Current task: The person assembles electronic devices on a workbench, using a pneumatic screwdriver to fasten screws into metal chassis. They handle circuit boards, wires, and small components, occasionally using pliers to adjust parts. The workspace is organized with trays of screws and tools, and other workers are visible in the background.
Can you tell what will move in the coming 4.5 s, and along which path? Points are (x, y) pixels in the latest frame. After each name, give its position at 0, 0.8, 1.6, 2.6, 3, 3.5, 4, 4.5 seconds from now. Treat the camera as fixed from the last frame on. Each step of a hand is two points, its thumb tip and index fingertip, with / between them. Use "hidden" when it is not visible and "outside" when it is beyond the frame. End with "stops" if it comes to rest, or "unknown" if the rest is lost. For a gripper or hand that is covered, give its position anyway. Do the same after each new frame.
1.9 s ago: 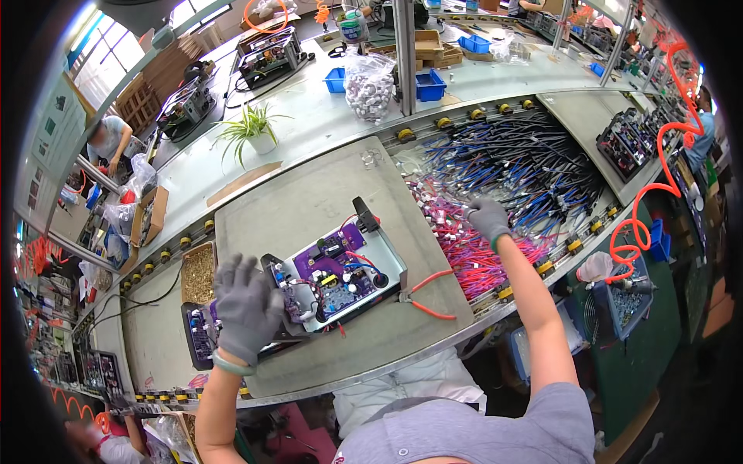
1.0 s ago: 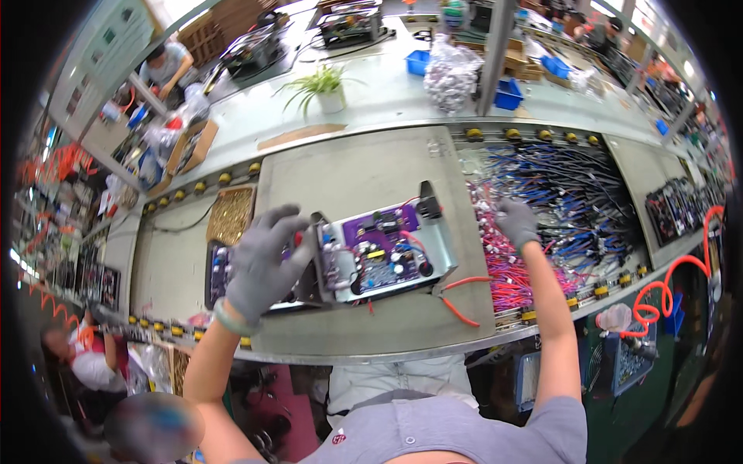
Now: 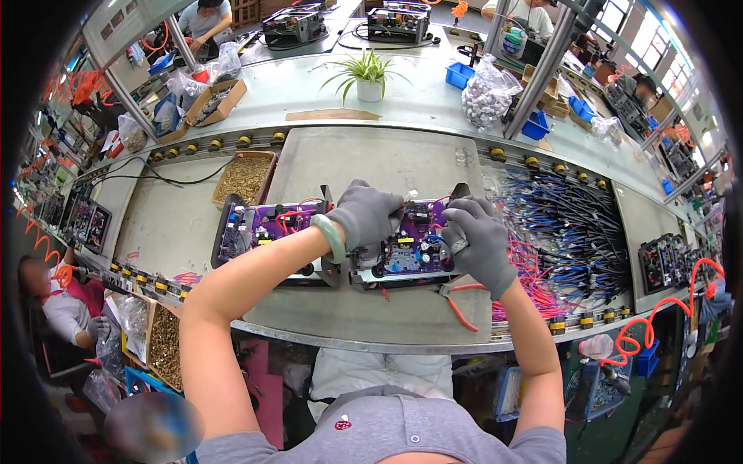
short wire with white connector: (406, 203) (401, 223) hidden hidden hidden hidden hidden hidden
left hand: (398, 218)/(393, 213) (391, 228)/(388, 223) (395, 229)/(422, 187) (358, 222)/(342, 177) (361, 231)/(351, 201) (378, 242)/(382, 220) (367, 232)/(370, 227) (362, 241)/(366, 235)
right hand: (446, 231)/(449, 210) (446, 228)/(449, 217) (449, 226)/(450, 218) (383, 223)/(382, 213) (382, 223)/(379, 215) (437, 213)/(435, 192) (531, 293)/(532, 285) (504, 290)/(506, 279)

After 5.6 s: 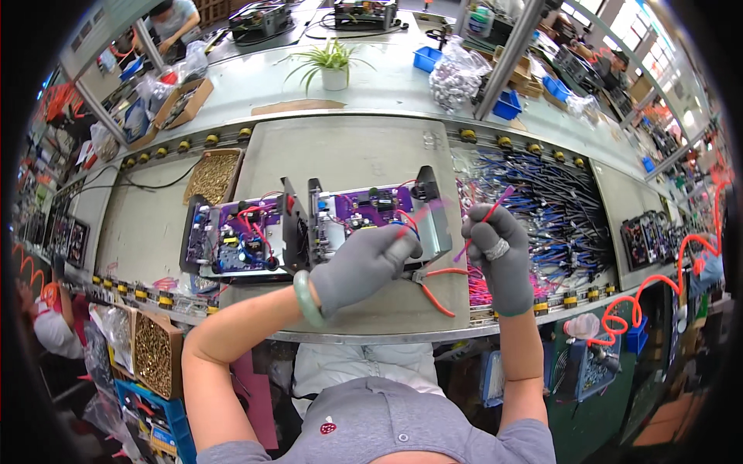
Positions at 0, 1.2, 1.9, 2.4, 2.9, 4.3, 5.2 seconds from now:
red and pink jumper wire: (416, 218) (385, 182) (395, 204) (400, 211) (397, 187) (424, 191) (428, 192)
red and pink jumper wire: (485, 218) (423, 202) (421, 215) (417, 235) (416, 196) hidden hidden
left hand: (414, 247)/(415, 247) (386, 195)/(382, 195) (389, 217)/(385, 216) (392, 223)/(384, 222) (392, 208)/(383, 209) (432, 199)/(431, 199) (416, 204)/(415, 202)
right hand: (477, 224)/(471, 215) (410, 219)/(407, 215) (412, 225)/(406, 216) (416, 227)/(412, 219) (408, 208)/(409, 203) (452, 203)/(440, 185) (442, 208)/(434, 186)

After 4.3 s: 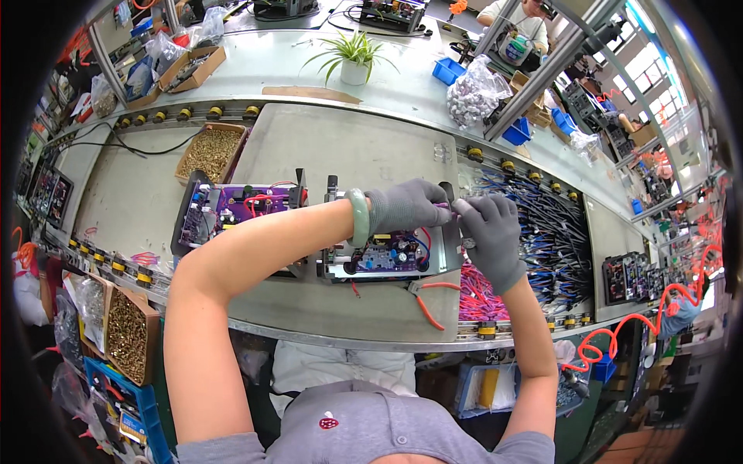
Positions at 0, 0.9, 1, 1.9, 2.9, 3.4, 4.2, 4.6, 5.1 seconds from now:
metal chassis with purple circuit board: (389, 237) (390, 236) (389, 236) (384, 235) (381, 230) (391, 224) (414, 212) stops
metal chassis with purple circuit board: (241, 220) (241, 220) (241, 220) (241, 220) (241, 220) (241, 220) (250, 216) (258, 223) (252, 225)
black power cable with blue leads: hidden hidden hidden hidden hidden hidden hidden (537, 264) (446, 273)
left hand: (448, 216)/(444, 214) (427, 217)/(424, 214) (426, 217)/(421, 214) (417, 207)/(407, 207) (419, 208)/(408, 206) (429, 207)/(416, 204) (196, 226)/(199, 191) (229, 247)/(218, 205) (193, 212)/(190, 203)
right hand: (466, 223)/(460, 204) (453, 225)/(449, 203) (452, 227)/(448, 204) (446, 223)/(450, 201) (442, 224)/(447, 200) (448, 226)/(456, 206) (507, 254)/(510, 246) (533, 250)/(536, 249) (336, 247)/(330, 236)

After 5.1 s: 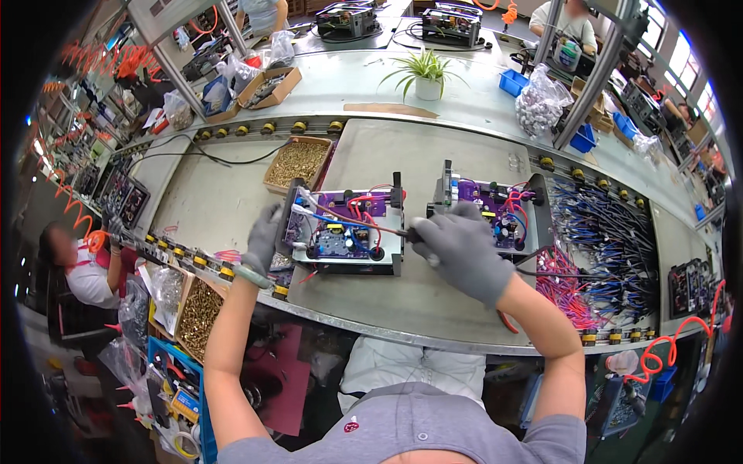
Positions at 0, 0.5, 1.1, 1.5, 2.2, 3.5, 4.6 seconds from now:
left hand: (285, 213)/(280, 206) (393, 242)/(395, 228) (353, 233)/(350, 227) (375, 187)/(381, 189) (379, 206)/(376, 205) (381, 204)/(377, 198) (276, 191)/(281, 183)
right hand: (426, 244)/(421, 233) (429, 242)/(425, 233) (430, 248)/(422, 219) (405, 197)/(398, 167) (416, 201)/(413, 181) (399, 199)/(398, 184) (596, 269)/(601, 256)

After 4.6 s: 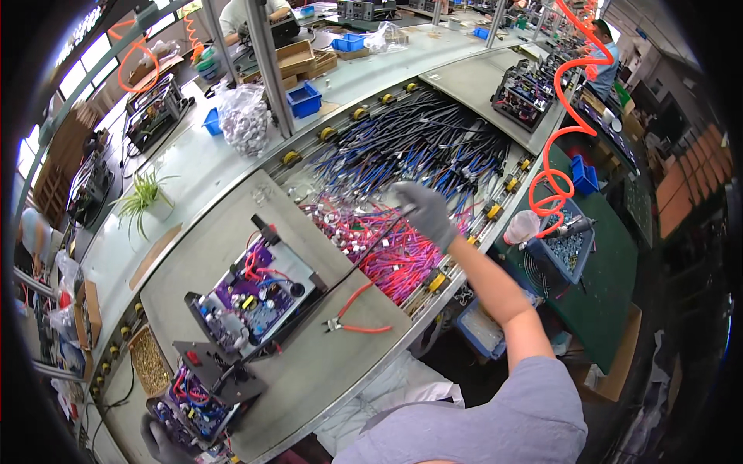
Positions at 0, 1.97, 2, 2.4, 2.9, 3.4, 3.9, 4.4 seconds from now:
metal chassis with purple circuit board: (258, 296) (253, 292) (254, 291) (255, 289) (268, 294) (277, 286) (266, 304) (278, 293)
black power cable with blue leads: hidden (388, 208) (392, 206) (383, 211) (401, 225) (400, 224) (396, 229) (394, 223)
left hand: (151, 423)/(149, 413) (292, 270)/(290, 253) (292, 272)/(291, 256) (303, 267)/(293, 264) (253, 300)/(250, 296) (258, 251)/(268, 245) (273, 240)/(277, 240) (282, 264)/(281, 263)
right hand: (403, 199)/(395, 185) (320, 249)/(309, 244) (321, 252)/(313, 246) (323, 247)/(322, 245) (332, 272)/(330, 263) (301, 246)/(299, 242) (283, 243)/(257, 226) (303, 247)/(291, 215)

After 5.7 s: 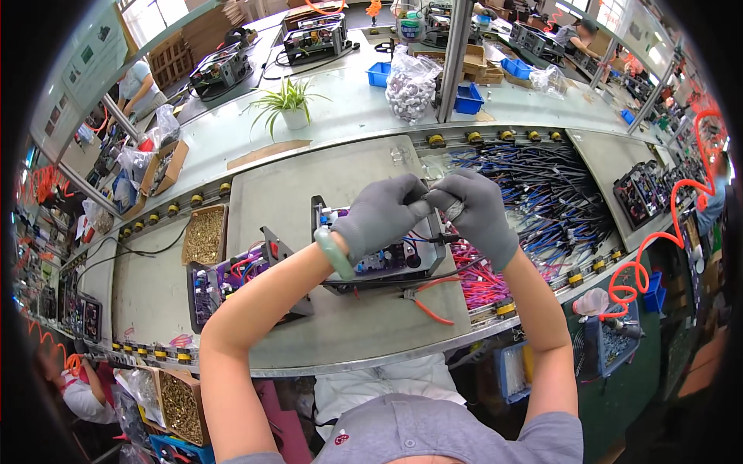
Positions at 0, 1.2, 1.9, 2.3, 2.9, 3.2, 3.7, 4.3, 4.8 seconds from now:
metal chassis with purple circuit board: (377, 244) (374, 240) (372, 245) (365, 246) (361, 201) (361, 201) (370, 254) (379, 254) (379, 254)
metal chassis with purple circuit board: (246, 284) (246, 284) (246, 284) (246, 284) (241, 249) (251, 240) (251, 309) (257, 312) (271, 313)
black power cable with blue leads: (521, 241) (499, 226) (490, 232) (459, 207) (411, 173) stops
left hand: (425, 205)/(418, 201) (395, 222)/(392, 218) (390, 211)/(388, 205) (164, 305)/(164, 294) (224, 271)/(224, 266) (230, 255)/(225, 258) (232, 319)/(216, 307) (231, 309)/(223, 294) (224, 311)/(218, 302)
right hand: (430, 199)/(434, 190) (433, 215)/(427, 194) (427, 208)/(423, 195) (437, 234)/(426, 216) (366, 179)/(362, 155) (363, 167)/(362, 154) (380, 220)/(373, 203) (376, 194)/(380, 162) (597, 313)/(624, 304)

